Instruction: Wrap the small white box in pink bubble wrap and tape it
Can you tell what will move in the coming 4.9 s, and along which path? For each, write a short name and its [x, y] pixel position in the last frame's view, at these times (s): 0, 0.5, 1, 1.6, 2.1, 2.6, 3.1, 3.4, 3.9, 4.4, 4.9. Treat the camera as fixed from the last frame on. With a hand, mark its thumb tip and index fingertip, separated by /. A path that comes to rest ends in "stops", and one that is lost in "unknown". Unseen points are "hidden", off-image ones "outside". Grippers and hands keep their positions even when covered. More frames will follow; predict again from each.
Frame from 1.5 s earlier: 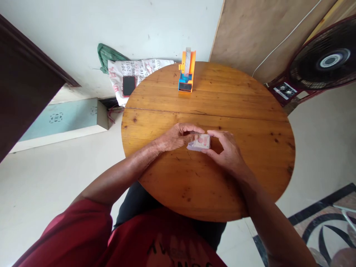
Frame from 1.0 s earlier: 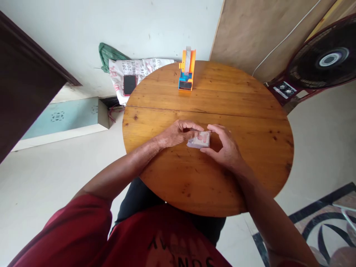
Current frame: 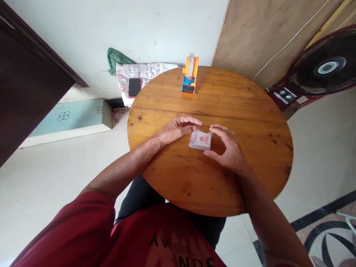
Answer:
left hand: [199, 129]/[201, 126] [203, 137]/[204, 134] [203, 136]/[205, 134] [205, 143]/[207, 139] [203, 142]/[205, 139] [203, 143]/[205, 140] [201, 143]/[204, 141] [202, 144]/[204, 141] [196, 150]/[208, 133] [198, 147]/[207, 134] [198, 150]/[207, 129]
right hand: [203, 151]/[208, 129] [201, 153]/[202, 138] [204, 151]/[207, 130] [206, 140]/[204, 139] [208, 139]/[204, 141] [207, 140]/[204, 143] [206, 150]/[209, 128] [208, 147]/[207, 129] [203, 151]/[207, 127] [206, 145]/[208, 127] [203, 148]/[208, 125]

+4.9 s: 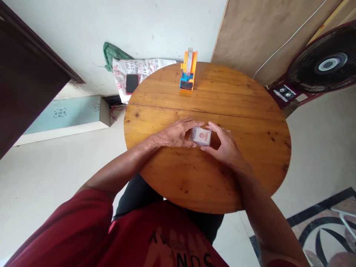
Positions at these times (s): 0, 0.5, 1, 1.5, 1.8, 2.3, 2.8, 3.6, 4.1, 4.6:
right hand: [201, 146]/[207, 122] [203, 146]/[206, 125] [207, 134]/[205, 134] [212, 134]/[209, 134] [203, 146]/[206, 126] [205, 144]/[207, 126] [205, 136]/[204, 135] [206, 133]/[205, 135] [208, 133]/[206, 135] [206, 147]/[207, 125]

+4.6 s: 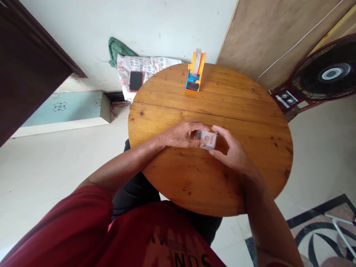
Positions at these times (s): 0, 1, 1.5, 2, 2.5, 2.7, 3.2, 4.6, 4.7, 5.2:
small white box: [208, 139] [209, 140] [209, 142] [209, 148] [206, 151] stops
pink bubble wrap sheet: [206, 139] [205, 140] [207, 142] [212, 142] [212, 141] [209, 140] [208, 140] [209, 138] [209, 138] [211, 134]
left hand: [205, 147]/[211, 135] [200, 144]/[203, 130] [208, 149]/[207, 131] [209, 161]/[219, 123] [213, 140]/[217, 136] [210, 133]/[210, 134] [209, 131]/[205, 132] [199, 117]/[195, 120] stops
right hand: [210, 149]/[213, 127] [213, 137]/[211, 137] [220, 136]/[218, 137] [239, 129]/[234, 131] [234, 118]/[230, 119] [232, 108]/[227, 109] [247, 101]/[243, 105] [227, 127]/[227, 126] [228, 127]/[228, 126] [232, 120]/[223, 123]

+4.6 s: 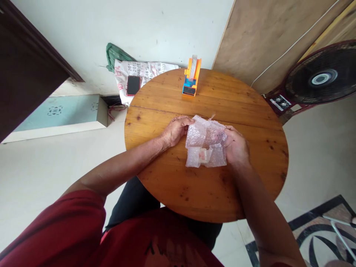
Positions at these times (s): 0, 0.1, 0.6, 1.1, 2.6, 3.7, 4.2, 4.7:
small white box: [204, 155] [204, 155] [204, 155] [204, 155] [204, 155] [204, 155] [204, 155] [202, 146]
pink bubble wrap sheet: [206, 142] [206, 142] [208, 138] [212, 138] [210, 132] [201, 145] [195, 142] [194, 141]
left hand: [195, 122]/[191, 124] [194, 122]/[191, 123] [197, 120]/[191, 123] [205, 139]/[193, 135] [189, 146]/[204, 137] [199, 175]/[197, 178] [207, 177]/[205, 175] [212, 184]/[215, 177]
right hand: [224, 131]/[224, 130] [224, 131]/[224, 130] [228, 125]/[219, 127] [223, 128]/[220, 128] [232, 123]/[231, 128] [229, 128]/[237, 118] [251, 131]/[250, 126] [201, 151]/[194, 135]

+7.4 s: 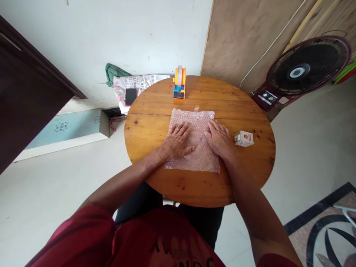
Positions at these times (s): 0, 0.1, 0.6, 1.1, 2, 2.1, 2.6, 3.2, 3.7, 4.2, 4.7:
left hand: [195, 148]/[191, 130] [195, 148]/[190, 129] [192, 143]/[189, 130] [193, 145]/[189, 129] [191, 144]/[188, 126] [191, 144]/[188, 126] [200, 151]/[199, 133] [201, 156]/[200, 135] [200, 155]/[200, 135] [205, 151]/[205, 134] [199, 156]/[200, 135]
right hand: [206, 131]/[208, 122] [207, 131]/[209, 122] [208, 129]/[211, 121] [205, 133]/[205, 125] [213, 131]/[207, 125] [213, 130]/[207, 125] [213, 130]/[208, 125] [215, 130]/[211, 126] [215, 128]/[208, 125] [180, 131]/[183, 131] [204, 131]/[207, 123]

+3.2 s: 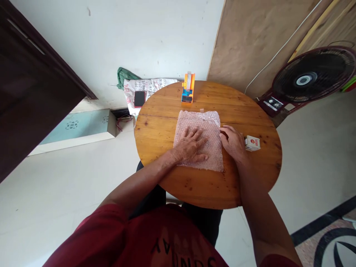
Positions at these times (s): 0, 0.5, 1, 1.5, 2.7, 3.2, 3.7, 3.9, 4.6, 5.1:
small white box: [252, 144] [252, 144] [252, 144] [252, 144] [249, 144] [207, 145] [185, 131] [201, 128] [210, 136] [204, 138]
right hand: [222, 134]/[218, 130] [225, 132]/[217, 129] [189, 134]/[191, 134] [211, 135]/[214, 127] [248, 150]/[248, 135] [206, 157]/[202, 134] [184, 133]/[184, 123] [201, 130]/[199, 123] [208, 140]/[206, 130] [206, 145]/[203, 131]

